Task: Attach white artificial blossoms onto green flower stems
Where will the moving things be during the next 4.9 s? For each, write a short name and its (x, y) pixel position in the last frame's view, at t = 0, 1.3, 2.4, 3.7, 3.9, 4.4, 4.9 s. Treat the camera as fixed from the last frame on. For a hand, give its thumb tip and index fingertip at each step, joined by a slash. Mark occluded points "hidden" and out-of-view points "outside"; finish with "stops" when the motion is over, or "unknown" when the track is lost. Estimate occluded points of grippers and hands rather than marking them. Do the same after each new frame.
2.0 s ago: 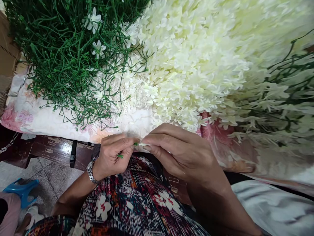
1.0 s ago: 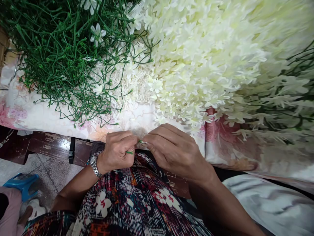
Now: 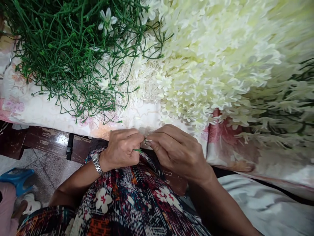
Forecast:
green plastic flower stem: (139, 149) (133, 147) (136, 148) (130, 146) (131, 146) (132, 145) (122, 141)
right hand: (153, 141)/(149, 143) (153, 143)/(150, 143) (150, 141)/(147, 142) (151, 142)/(146, 141) (151, 141)/(146, 142) (149, 140)/(145, 142) (165, 146)/(162, 138)

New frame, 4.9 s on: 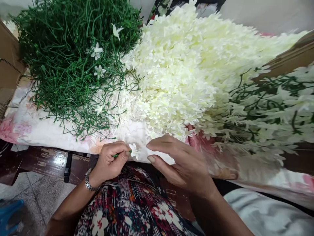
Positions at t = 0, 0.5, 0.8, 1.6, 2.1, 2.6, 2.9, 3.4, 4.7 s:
green plastic flower stem: (118, 155) (123, 157) (125, 152) (129, 149) (131, 152) (132, 154) (133, 155) (137, 156) (124, 150)
white artificial blossom: (134, 151) (141, 158) (144, 154) (145, 146) (146, 149) (147, 148) (145, 148) (153, 151) (134, 168)
left hand: (130, 152)/(131, 160) (137, 157)/(137, 167) (138, 152)/(135, 162) (143, 149)/(140, 158) (143, 151)/(143, 159) (143, 152)/(141, 161) (141, 152)/(139, 161) (140, 154)/(149, 154) (133, 147)/(137, 144)
right hand: (151, 157)/(146, 149) (148, 161)/(144, 159) (151, 157)/(147, 154) (153, 150)/(147, 150) (152, 153)/(147, 151) (153, 153)/(149, 153) (152, 153)/(148, 154) (170, 159)/(165, 152) (145, 153)/(139, 149)

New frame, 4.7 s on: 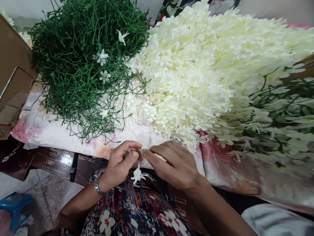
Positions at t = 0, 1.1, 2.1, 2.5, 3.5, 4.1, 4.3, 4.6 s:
green plastic flower stem: (128, 155) (103, 155) (108, 160) (128, 167) (126, 155) (125, 158) (127, 159) (130, 158)
white artificial blossom: (138, 175) (113, 172) (123, 168) (139, 166) (141, 170) (142, 172) (145, 172) (146, 173)
white artificial blossom: (145, 152) (117, 149) (120, 147) (134, 150) (141, 151) (141, 153) (142, 152) (145, 153)
left hand: (138, 153)/(142, 150) (114, 152)/(114, 148) (114, 151)/(115, 142) (128, 154)/(133, 144) (138, 150)/(139, 151) (137, 153)/(140, 154) (138, 152)/(141, 153) (140, 153)/(144, 153)
right hand: (150, 160)/(144, 155) (123, 164)/(117, 161) (137, 153)/(132, 154) (144, 150)/(139, 152) (147, 156)/(143, 153) (146, 157)/(143, 154) (147, 156)/(143, 153) (149, 155)/(145, 154)

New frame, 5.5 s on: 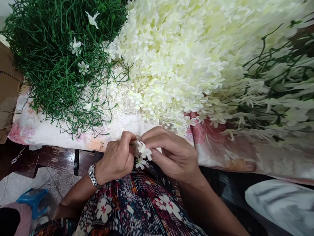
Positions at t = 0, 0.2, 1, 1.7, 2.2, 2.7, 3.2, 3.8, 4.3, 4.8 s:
green plastic flower stem: (132, 147) (133, 150) (133, 150) (134, 150) (132, 147) (125, 148) (123, 149) (122, 148) (123, 149) (117, 153)
white artificial blossom: (141, 163) (144, 165) (140, 160) (139, 160) (138, 157) (136, 158) (131, 159) (131, 158) (132, 159) (125, 165)
white artificial blossom: (144, 151) (137, 150) (144, 145) (140, 143) (137, 142) (136, 141) (133, 142) (132, 143) (132, 142) (130, 147)
left hand: (128, 149)/(135, 142) (131, 151)/(138, 142) (134, 145)/(139, 145) (132, 144)/(140, 145) (130, 142)/(137, 143) (129, 142)/(135, 143) (127, 143)/(132, 145) (126, 142)/(131, 145) (126, 142)/(131, 145) (126, 146)/(127, 148)
right hand: (147, 150)/(143, 150) (143, 152)/(138, 150) (151, 149)/(147, 149) (146, 145)/(142, 146) (142, 141)/(137, 143) (143, 145)/(137, 142) (140, 146)/(135, 146) (138, 143)/(134, 144) (138, 142)/(133, 144) (142, 153)/(135, 147)

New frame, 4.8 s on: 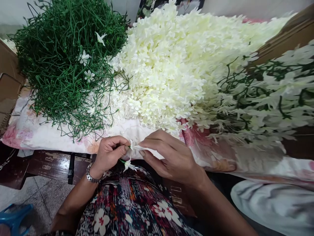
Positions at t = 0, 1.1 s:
right hand: (144, 153)/(139, 147) (139, 149)/(134, 149)

